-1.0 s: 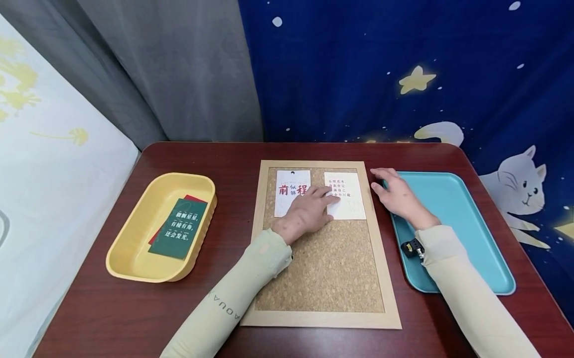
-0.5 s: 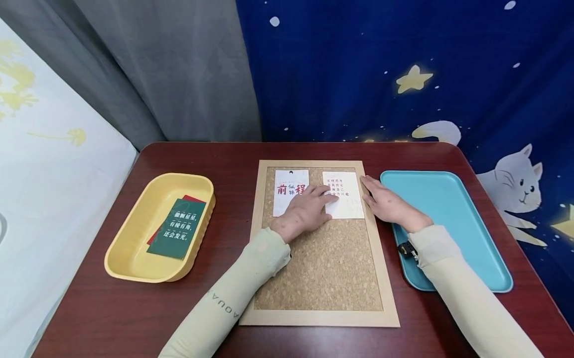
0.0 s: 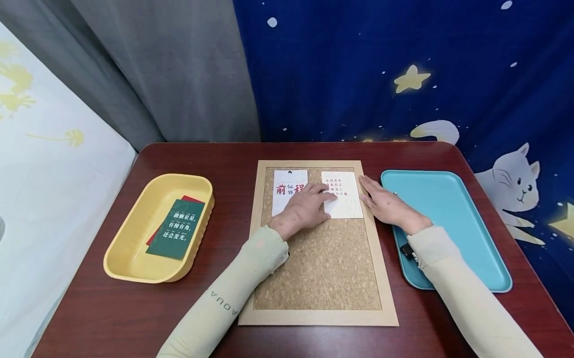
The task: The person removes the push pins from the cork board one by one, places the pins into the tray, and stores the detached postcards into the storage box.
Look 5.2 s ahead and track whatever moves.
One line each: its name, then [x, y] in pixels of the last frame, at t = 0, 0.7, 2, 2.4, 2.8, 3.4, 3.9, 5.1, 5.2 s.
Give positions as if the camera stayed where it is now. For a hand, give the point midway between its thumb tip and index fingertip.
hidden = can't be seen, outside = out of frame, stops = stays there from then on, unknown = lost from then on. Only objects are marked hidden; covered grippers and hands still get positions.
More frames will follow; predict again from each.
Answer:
white postcard with lines of small red text: [342, 195] [342, 195] [342, 195] [341, 194] [341, 195] [341, 193] [341, 192] [319, 183] [314, 181]
left hand: [329, 207] [326, 196] [319, 183] [321, 181] [321, 181] [321, 181] [322, 179] [301, 164] [297, 162]

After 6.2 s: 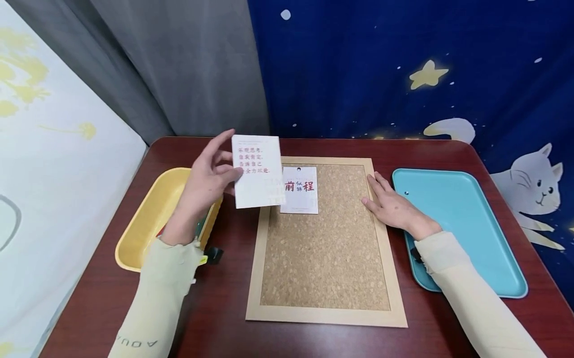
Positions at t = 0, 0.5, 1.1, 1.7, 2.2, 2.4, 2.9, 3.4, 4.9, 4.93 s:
white postcard with lines of small red text: [258, 171] [229, 171] [207, 177] [192, 185] [185, 190] [184, 195] [178, 208] [180, 212] [189, 219] [189, 219]
left hand: [233, 149] [203, 156] [179, 163] [164, 168] [158, 173] [157, 178] [153, 192] [156, 200] [166, 197] [166, 197]

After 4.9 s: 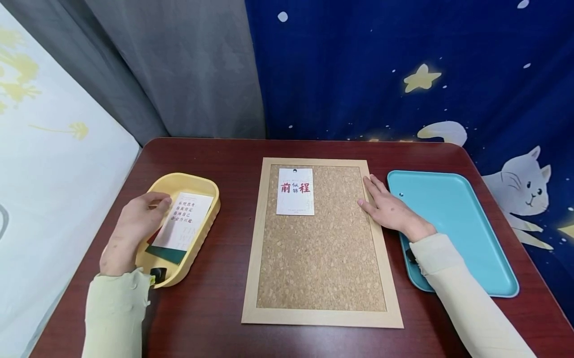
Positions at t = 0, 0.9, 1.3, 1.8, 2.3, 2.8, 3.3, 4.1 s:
left hand: [161, 198] [185, 180] [214, 190] [244, 201] [256, 208] [269, 207] [276, 208] [278, 209]
right hand: [357, 188] [358, 187] [356, 188] [344, 182] [330, 183] [321, 182] [314, 182] [303, 178]

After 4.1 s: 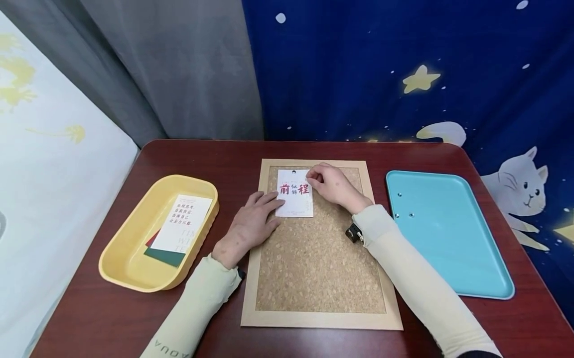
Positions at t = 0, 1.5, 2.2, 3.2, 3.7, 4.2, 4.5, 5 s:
right hand: [302, 179] [290, 173] [290, 171] [289, 172] [289, 172] [290, 173] [291, 173] [296, 172]

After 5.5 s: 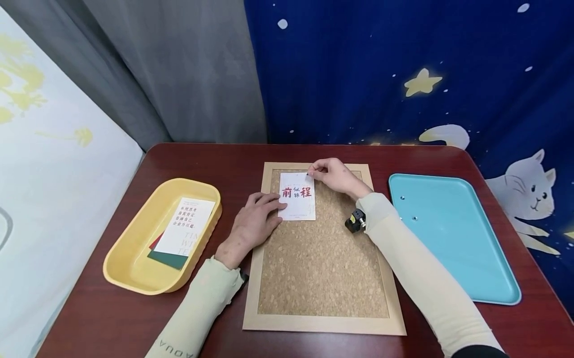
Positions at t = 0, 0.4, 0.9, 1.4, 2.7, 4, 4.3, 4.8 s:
small metal push pin: [308, 175] [313, 174] [323, 173] [333, 175] [358, 181] [382, 187] [388, 188] [399, 194]
right hand: [304, 174] [309, 172] [320, 172] [331, 174] [356, 179] [380, 186] [387, 186] [396, 189]

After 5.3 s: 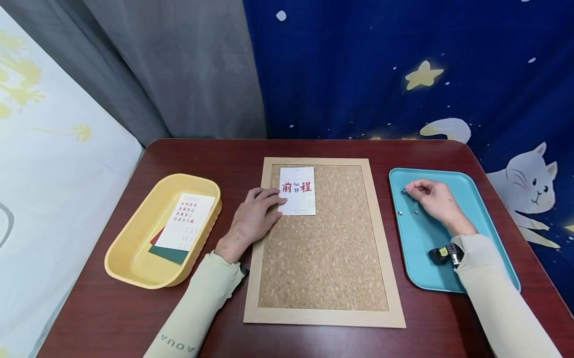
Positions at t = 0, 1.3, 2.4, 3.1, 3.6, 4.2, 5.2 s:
left hand: [277, 206] [277, 206] [277, 206] [278, 197] [273, 177] [276, 175] [280, 176]
right hand: [403, 187] [387, 182] [355, 187] unknown

